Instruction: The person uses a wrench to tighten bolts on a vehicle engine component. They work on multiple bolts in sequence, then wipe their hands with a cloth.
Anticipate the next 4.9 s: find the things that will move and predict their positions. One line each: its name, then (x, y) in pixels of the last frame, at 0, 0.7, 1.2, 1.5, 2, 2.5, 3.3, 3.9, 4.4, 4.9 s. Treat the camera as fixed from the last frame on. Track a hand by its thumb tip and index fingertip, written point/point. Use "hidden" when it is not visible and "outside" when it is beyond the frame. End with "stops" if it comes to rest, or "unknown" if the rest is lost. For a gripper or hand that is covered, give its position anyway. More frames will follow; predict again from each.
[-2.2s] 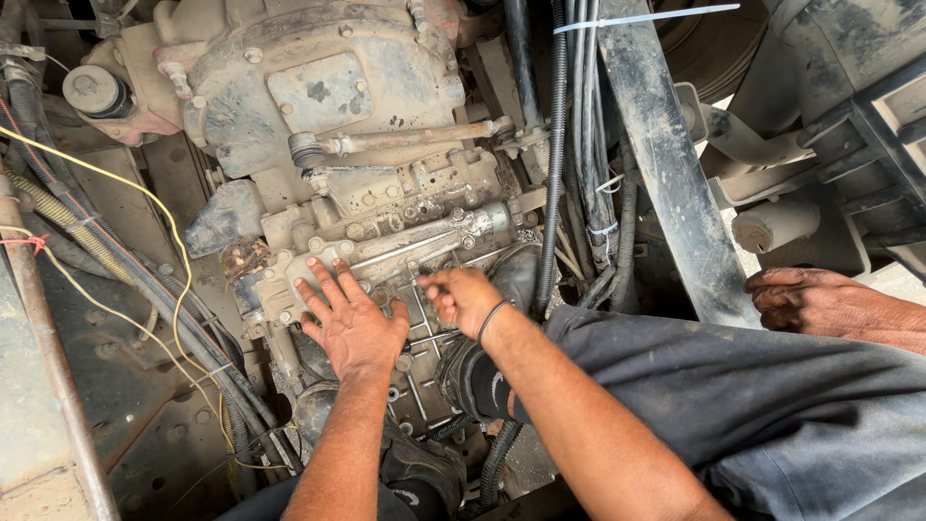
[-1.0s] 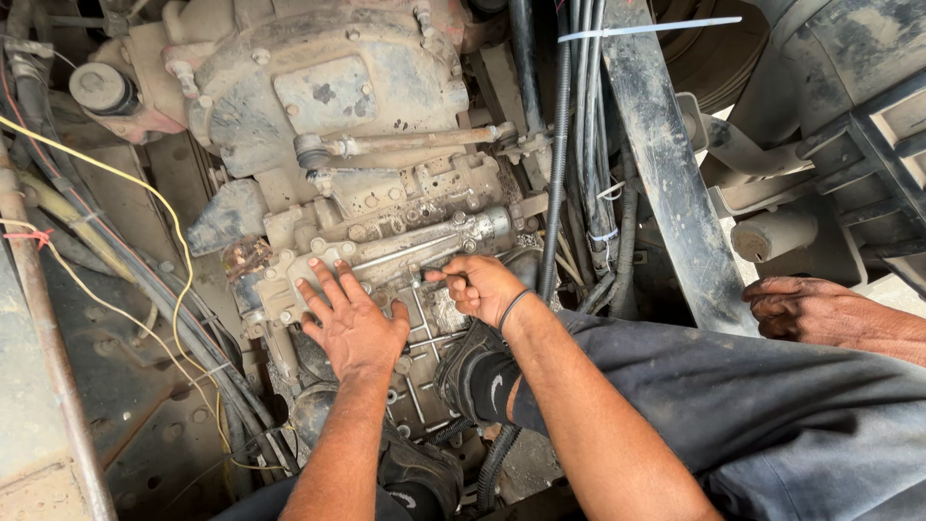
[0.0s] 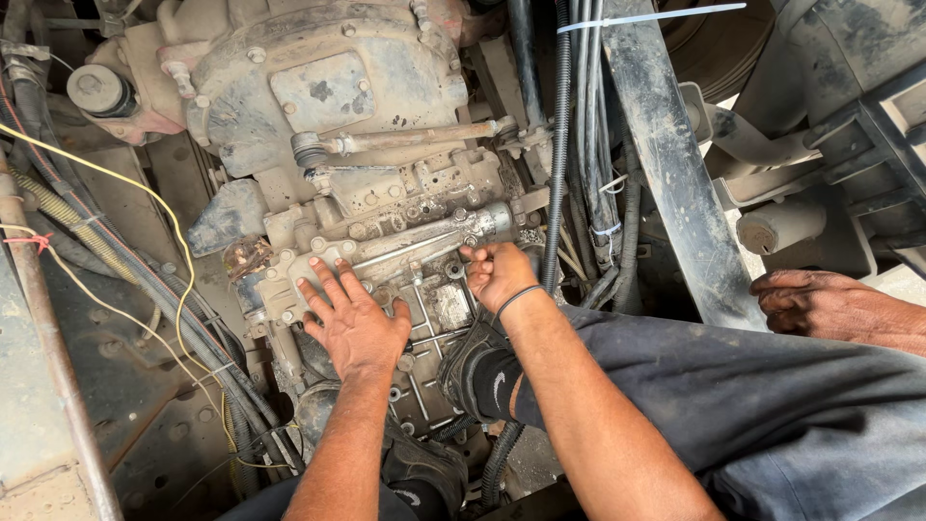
small metal wrench: (467, 255) (431, 277) (431, 280) (431, 273) (424, 297) (433, 273) (449, 283) (429, 285) (468, 259) (443, 269)
right hand: (485, 249)/(465, 249) (448, 269)/(432, 269) (443, 277)/(428, 276) (447, 266)/(438, 265) (432, 289)/(416, 287) (447, 272)/(431, 280) (450, 272)/(441, 284) (436, 276)/(431, 288) (481, 253)/(465, 251) (457, 257)/(447, 255)

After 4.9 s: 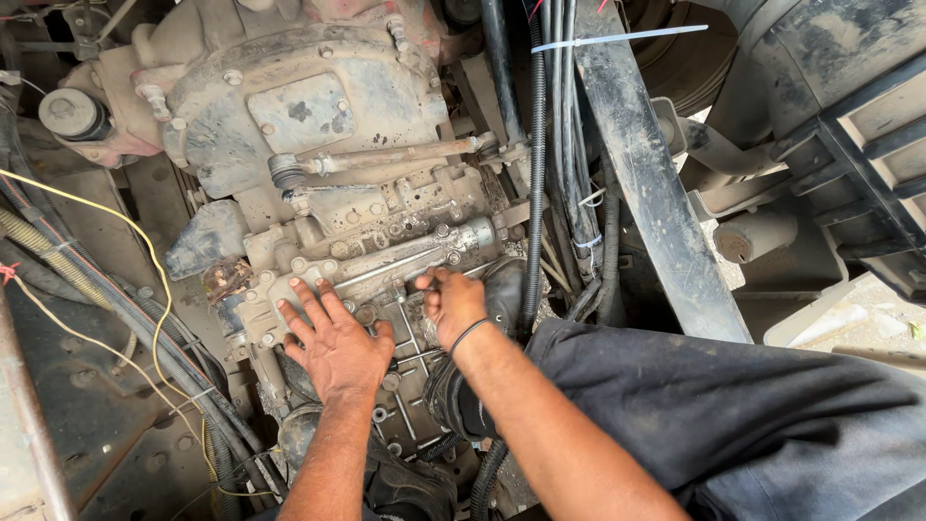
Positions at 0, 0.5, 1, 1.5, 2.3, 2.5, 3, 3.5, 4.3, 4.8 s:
small metal wrench: (425, 285) (441, 312) (465, 273) (472, 274) (466, 268) (471, 246) (458, 239) (465, 241) (458, 242) (452, 247)
right hand: (439, 273)/(429, 271) (433, 301)/(436, 305) (477, 273)/(461, 272) (480, 275)/(473, 279) (467, 273)/(476, 281) (473, 249)/(480, 256) (463, 253)/(462, 245) (465, 257)/(476, 229) (451, 252)/(448, 235) (458, 254)/(453, 242)

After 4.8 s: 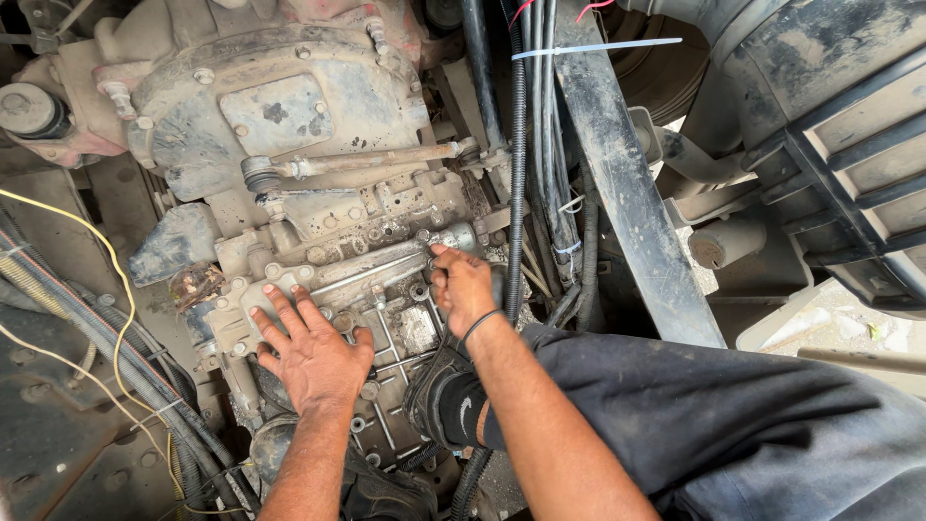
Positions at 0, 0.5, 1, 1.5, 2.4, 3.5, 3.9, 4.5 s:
small metal wrench: (433, 253) (457, 241) (459, 258) (456, 256) (447, 261) (467, 245) (460, 239) (460, 240)
right hand: (439, 260)/(433, 248) (451, 247)/(451, 231) (452, 266)/(454, 260) (459, 267)/(454, 255) (449, 272)/(448, 265) (472, 248)/(472, 239) (468, 252)/(467, 231) (468, 246)/(466, 233)

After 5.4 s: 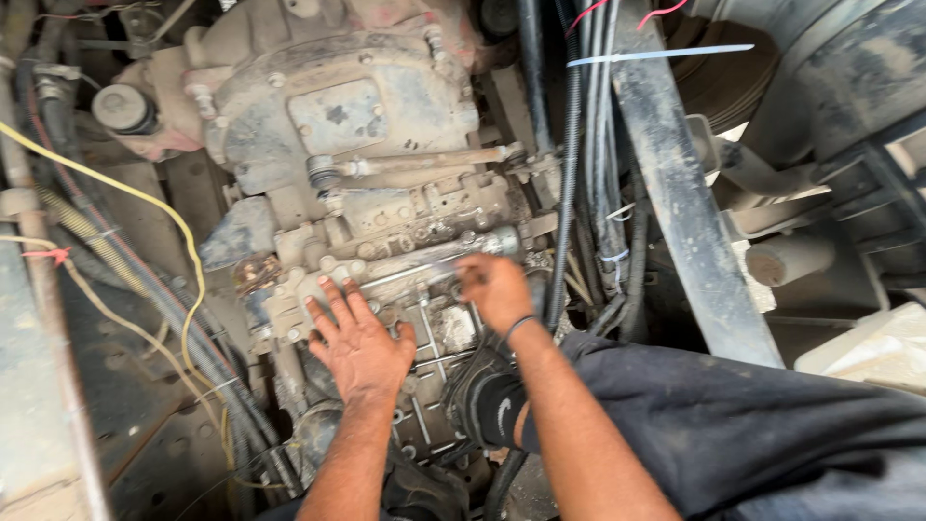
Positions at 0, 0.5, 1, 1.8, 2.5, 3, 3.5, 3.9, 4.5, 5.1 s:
small metal wrench: (451, 272) (404, 296) (398, 292) (412, 295) (400, 289) (382, 284) (366, 293) stops
left hand: (403, 328)/(343, 281) (379, 327)/(345, 284) (343, 328)/(298, 300) (338, 329)/(299, 298) (327, 334)/(293, 302) (331, 333)/(285, 305) (323, 332)/(284, 303) (333, 337)/(289, 305) stops
right hand: (463, 284)/(452, 263) (425, 292)/(420, 286) (419, 295)/(416, 287) (428, 296)/(423, 296) (421, 304)/(415, 306) (399, 282)/(387, 289) (377, 294)/(368, 299) (387, 295)/(375, 301) (389, 294)/(375, 301) (383, 298)/(369, 306)

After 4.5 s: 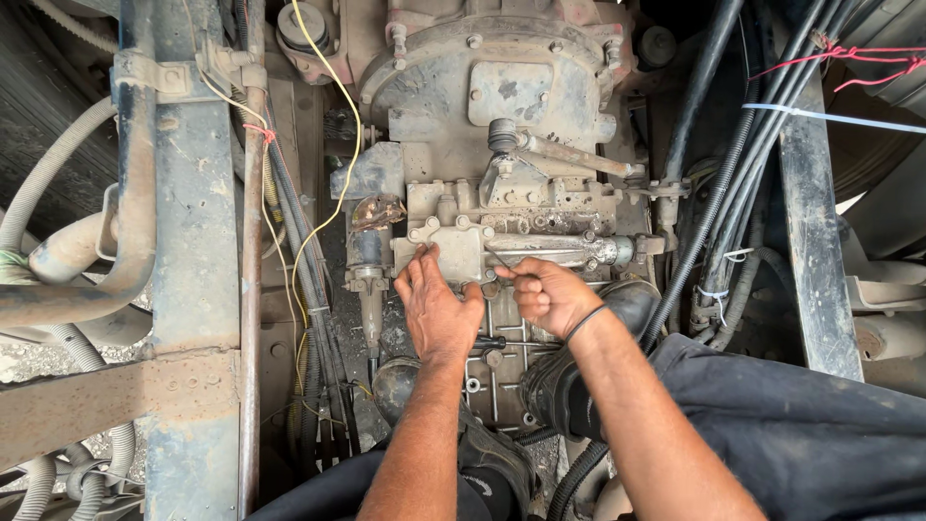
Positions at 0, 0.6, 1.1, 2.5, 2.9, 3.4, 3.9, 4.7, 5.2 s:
small metal wrench: (499, 258) (502, 262) (504, 250) (506, 257) (485, 246) (454, 253) (441, 255) (448, 196) (455, 215)
left hand: (471, 289)/(432, 248) (470, 289)/(431, 248) (470, 289)/(431, 250) (469, 291)/(432, 250) (445, 286)/(426, 254) (411, 292)/(388, 283) (422, 279)/(410, 287) (431, 279)/(405, 285) (431, 279)/(397, 285)
right hand: (517, 268)/(501, 270) (515, 269)/(498, 273) (521, 262)/(512, 269) (531, 249)/(530, 254) (506, 264)/(499, 252) (476, 257)/(466, 245) (468, 258)/(459, 246) (465, 207)/(451, 198) (470, 210)/(457, 204)

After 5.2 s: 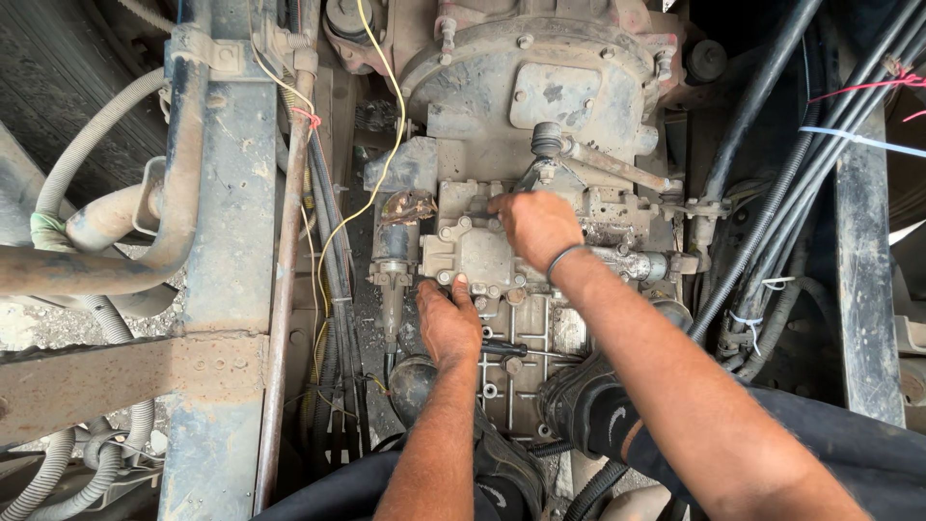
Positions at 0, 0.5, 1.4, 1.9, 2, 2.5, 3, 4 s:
right hand: (507, 212)/(494, 205) (520, 204)/(505, 200) (524, 226)/(518, 218) (498, 253)/(498, 245) (495, 250)/(493, 236) (493, 241)/(490, 228) (498, 232)/(497, 230) (495, 238)/(496, 236)

